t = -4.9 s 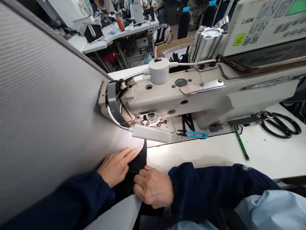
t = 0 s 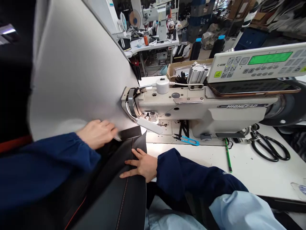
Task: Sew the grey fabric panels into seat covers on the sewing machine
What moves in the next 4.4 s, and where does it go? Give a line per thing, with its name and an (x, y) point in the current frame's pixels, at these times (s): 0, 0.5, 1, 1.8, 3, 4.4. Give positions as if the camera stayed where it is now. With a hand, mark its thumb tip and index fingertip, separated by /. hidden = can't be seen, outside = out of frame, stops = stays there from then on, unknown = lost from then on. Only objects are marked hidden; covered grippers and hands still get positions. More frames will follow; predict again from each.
grey and black fabric seat cover: (81, 109) (76, 128) (83, 129) (83, 124) (80, 123) (85, 144)
left hand: (104, 136)/(112, 138) (98, 155)/(108, 155) (142, 134)/(140, 132) (139, 138)/(143, 137) (138, 143)/(145, 136) (143, 142)/(146, 135)
right hand: (137, 183)/(122, 174) (140, 155)/(138, 149) (139, 153)/(135, 145) (143, 151)/(142, 147) (153, 169)/(144, 163) (139, 168)/(140, 169)

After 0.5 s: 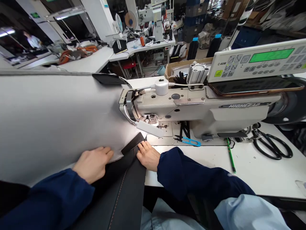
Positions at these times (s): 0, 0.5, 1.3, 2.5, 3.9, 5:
grey and black fabric seat cover: (72, 134) (79, 134) (79, 129) (76, 129) (82, 151) (82, 149)
left hand: (97, 161)/(107, 160) (142, 136)/(140, 135) (139, 141)/(143, 139) (138, 147)/(145, 139) (143, 145)/(146, 138) (140, 143)/(145, 137)
right hand: (141, 159)/(139, 152) (139, 156)/(135, 148) (144, 154)/(142, 150) (155, 173)/(145, 167) (141, 172)/(142, 173) (136, 192)/(135, 179)

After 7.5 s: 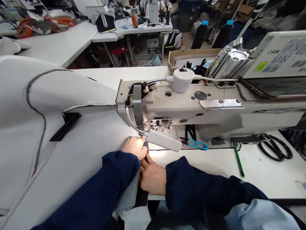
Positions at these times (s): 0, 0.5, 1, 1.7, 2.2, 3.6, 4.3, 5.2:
grey and black fabric seat cover: (69, 147) (67, 152) (78, 130) (75, 134) (79, 137) (70, 142) (68, 135) (78, 128)
left hand: (141, 146)/(144, 142) (136, 163)/(143, 146) (132, 160)/(142, 147) (142, 147)/(145, 147) (124, 180)/(142, 168) (134, 171)/(142, 164) (134, 161)/(145, 157) (136, 157)/(145, 159)
right hand: (134, 175)/(131, 166) (140, 181)/(137, 168) (134, 181)/(133, 166) (140, 170)/(140, 160) (131, 199)/(128, 184) (125, 203)/(128, 182) (126, 193)/(131, 168) (123, 189)/(130, 164)

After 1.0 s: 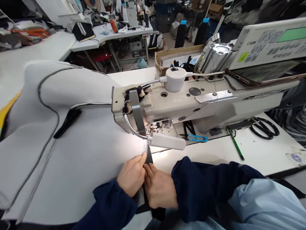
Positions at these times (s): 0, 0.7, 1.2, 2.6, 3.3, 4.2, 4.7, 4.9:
grey and black fabric seat cover: (72, 147) (70, 151) (75, 154) (66, 162) (62, 154) (72, 144) (70, 139) (71, 135)
left hand: (136, 166)/(144, 152) (144, 151)/(147, 150) (132, 190)/(148, 173) (141, 177)/(147, 169) (139, 167)/(150, 161) (140, 162)/(150, 162) (137, 151)/(146, 151) (136, 146)/(145, 146)
right hand: (142, 188)/(138, 173) (146, 176)/(144, 165) (143, 208)/(137, 193) (137, 213)/(136, 190) (135, 202)/(137, 175) (132, 198)/(135, 171) (130, 178)/(133, 158) (130, 170)/(132, 153)

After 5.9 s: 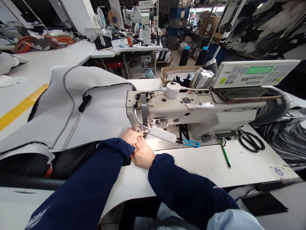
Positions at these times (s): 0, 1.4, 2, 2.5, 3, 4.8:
grey and black fabric seat cover: (84, 118) outside outside outside (62, 219) hidden
right hand: (129, 154)/(130, 142) (79, 176)/(65, 171) (91, 181)/(88, 177) (92, 176)/(93, 167) (130, 178)/(134, 171) (246, 145)/(240, 144)

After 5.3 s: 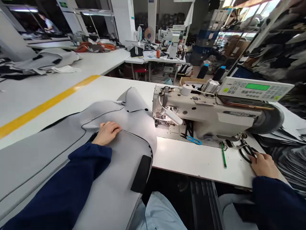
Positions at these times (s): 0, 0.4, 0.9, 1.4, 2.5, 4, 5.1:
grey and black fabric seat cover: (105, 166) (98, 171) (103, 175) (103, 175) (85, 142) (81, 144) (83, 145)
large black scissors: (247, 151) (213, 150) (162, 149) (157, 146) (151, 143) (145, 143) (165, 149)

